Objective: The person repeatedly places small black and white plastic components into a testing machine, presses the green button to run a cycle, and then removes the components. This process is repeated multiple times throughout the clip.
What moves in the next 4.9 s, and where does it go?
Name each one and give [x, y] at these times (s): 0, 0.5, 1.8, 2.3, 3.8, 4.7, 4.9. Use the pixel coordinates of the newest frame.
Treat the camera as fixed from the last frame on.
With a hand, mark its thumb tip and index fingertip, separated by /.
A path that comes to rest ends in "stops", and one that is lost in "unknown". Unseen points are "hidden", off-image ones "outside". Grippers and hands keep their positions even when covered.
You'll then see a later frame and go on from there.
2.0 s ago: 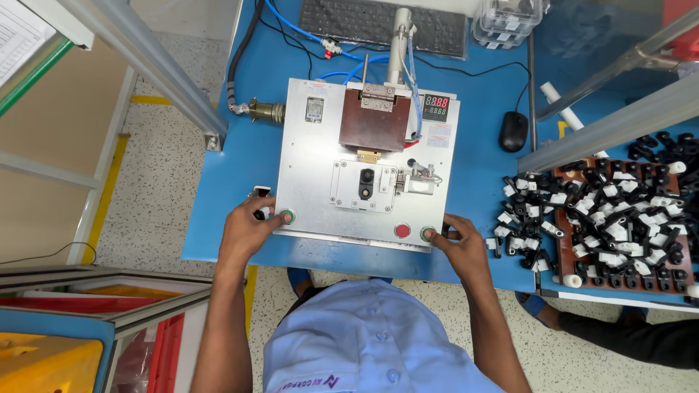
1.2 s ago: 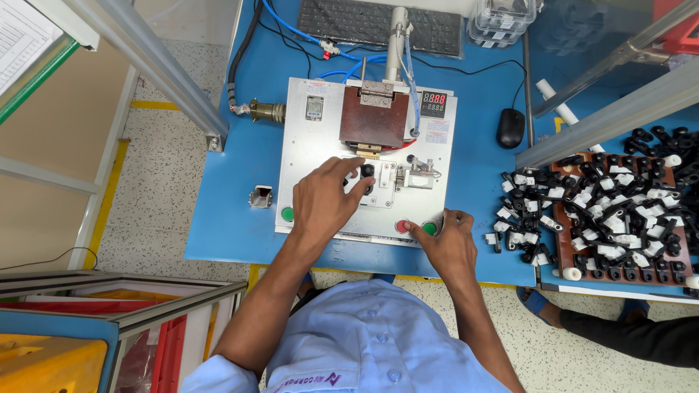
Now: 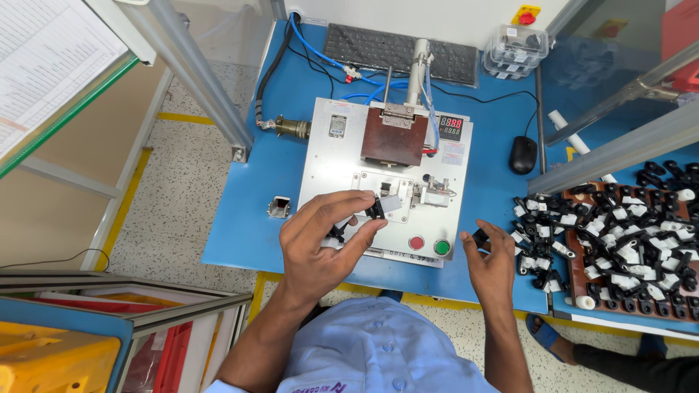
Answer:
black and white plastic component: [380, 206] [348, 214] hidden hidden hidden hidden hidden
small bunch of black and white components: [335, 235] [312, 246] hidden hidden hidden hidden hidden
black and white plastic component: [481, 238] [491, 233] [378, 188] [378, 193] stops
left hand: [383, 223]/[367, 201] [319, 214]/[340, 186] unknown
right hand: [462, 236]/[478, 222] [472, 229]/[489, 216] [381, 191]/[381, 173] [381, 192]/[399, 187] [443, 239]/[463, 216] [438, 239]/[431, 232] [457, 240]/[453, 235]

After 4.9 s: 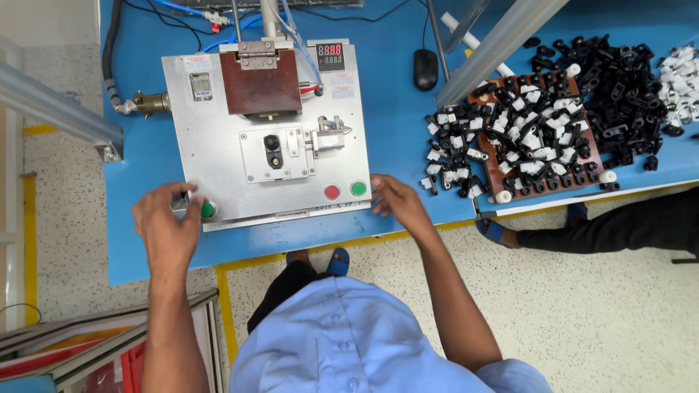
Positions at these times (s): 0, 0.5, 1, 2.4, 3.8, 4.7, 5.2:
black and white plastic component: [273, 152] [273, 152] [273, 152] [273, 152] [249, 156] [214, 170] [202, 188]
black and white plastic component: hidden [435, 188] [428, 192] [379, 196] [302, 167] [288, 172] [290, 164]
left hand: [201, 199]/[197, 187] [263, 158]/[267, 157] [270, 159]/[255, 137] [214, 222]/[202, 194] [239, 156]/[232, 137] [215, 188]/[171, 158] [166, 187]/[183, 160]
right hand: [378, 183]/[376, 179] [426, 190]/[439, 180] [419, 195]/[434, 190] [354, 197]/[360, 182] [291, 162]/[285, 142] [276, 171]/[294, 163] [292, 176]/[275, 163]

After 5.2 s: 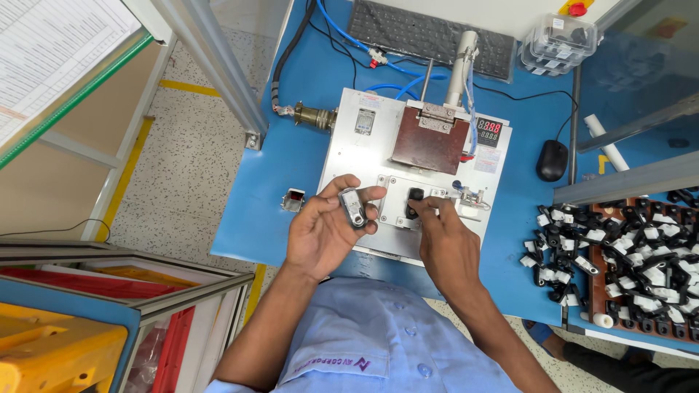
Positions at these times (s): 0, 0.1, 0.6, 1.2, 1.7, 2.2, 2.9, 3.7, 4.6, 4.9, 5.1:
black and white plastic component: [353, 207] [344, 204] [286, 233] [288, 226] hidden hidden hidden hidden hidden hidden hidden
black and white plastic component: hidden hidden hidden hidden hidden [529, 262] [498, 241] [469, 247] [554, 251] [510, 227] [440, 212]
left hand: [331, 199]/[353, 181] [321, 197]/[342, 180] [317, 228]/[305, 204] [317, 226]/[305, 204] [410, 213]/[409, 194] [405, 197]/[395, 187] [400, 202]/[394, 178] [317, 216]/[306, 197] [320, 225]/[301, 211] [383, 218]/[374, 195] [416, 210]/[412, 187]
right hand: [424, 221]/[414, 204] [428, 230]/[417, 210] [465, 253]/[462, 241] [463, 253]/[456, 243] [528, 266]/[536, 255] [518, 263]/[538, 261] [511, 243]/[508, 232] [452, 240]/[453, 233] [538, 249]/[545, 235] [512, 232]/[516, 212] [447, 220]/[448, 196]

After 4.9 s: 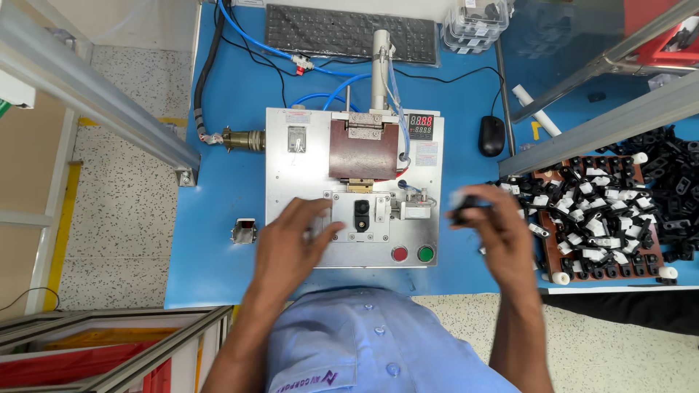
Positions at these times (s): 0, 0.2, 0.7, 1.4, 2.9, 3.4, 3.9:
black and white plastic component: hidden hidden [242, 244] [266, 258] [222, 235] hidden hidden
black and white plastic component: [362, 215] [360, 214] [267, 217] [297, 233] hidden hidden hidden
black and white plastic component: [465, 207] [395, 208] [360, 217] [355, 214] stops
black and white plastic component: hidden hidden hidden hidden [492, 249] [484, 244] [466, 249]
left hand: [338, 228]/[324, 206] [368, 213]/[359, 191] [274, 230]/[250, 216] [289, 245]/[267, 224] [257, 229]/[242, 221] [351, 218]/[350, 192] [347, 204]/[343, 187]
right hand: [468, 213]/[468, 192] [403, 214]/[399, 190] [365, 214]/[380, 200] [365, 215]/[371, 209] [483, 249]/[480, 244] [483, 245]/[494, 234] [460, 242]/[480, 242]

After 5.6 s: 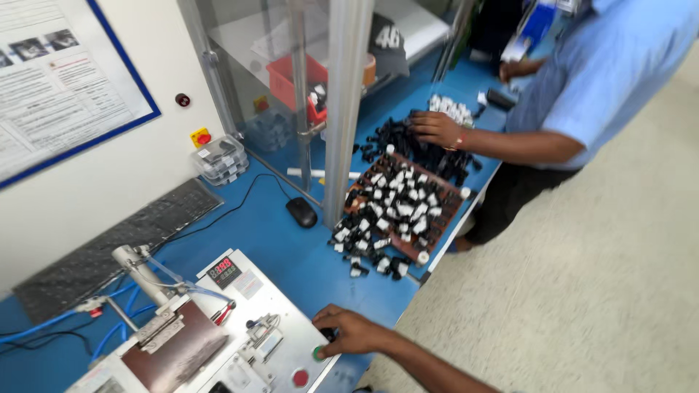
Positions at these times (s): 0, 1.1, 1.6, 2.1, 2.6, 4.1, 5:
black and white plastic component: [220, 389] outside outside outside outside hidden hidden
black and white plastic component: [328, 333] [275, 349] [250, 380] [252, 375] [254, 375] [254, 382] [254, 382]
left hand: [243, 387]/[235, 372] outside/[210, 389] outside outside outside outside outside/[234, 392]
right hand: [322, 362]/[311, 337] [275, 354]/[254, 342] [243, 386]/[228, 373] [249, 378]/[252, 364] [248, 382]/[258, 362] [334, 337]/[329, 332] [371, 273]/[368, 262]

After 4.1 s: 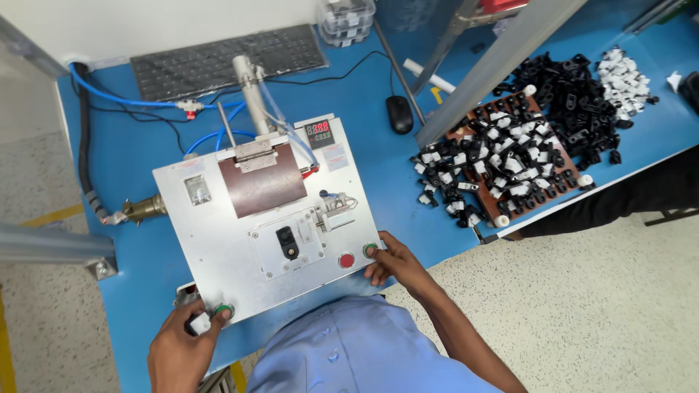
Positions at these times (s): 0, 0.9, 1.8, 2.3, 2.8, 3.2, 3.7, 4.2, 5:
black and white plastic component: [199, 324] [284, 253] [223, 302] [199, 322] [202, 316] [204, 309] [262, 283] [152, 335] [195, 351]
black and white plastic component: [287, 242] [287, 242] [287, 242] [287, 242] [287, 242] [287, 242] [287, 242] [199, 266] [231, 280]
black and white plastic component: hidden [423, 205] [400, 224] [390, 234] [387, 232] [392, 234] [347, 227] [297, 248] [292, 242]
left hand: [226, 310]/[200, 302] [270, 265]/[278, 244] [278, 244]/[274, 230] [229, 301]/[208, 301] [235, 315]/[207, 304] [229, 314]/[211, 303] [280, 267]/[260, 252] [196, 286]/[162, 282] [227, 307]/[191, 310]
right hand: [371, 245]/[364, 238] [420, 207]/[423, 196] [393, 214]/[393, 206] [373, 230]/[374, 227] [371, 245]/[372, 230] [376, 242]/[382, 222] [354, 230]/[349, 207] [294, 246]/[287, 228] [297, 237]/[310, 227]

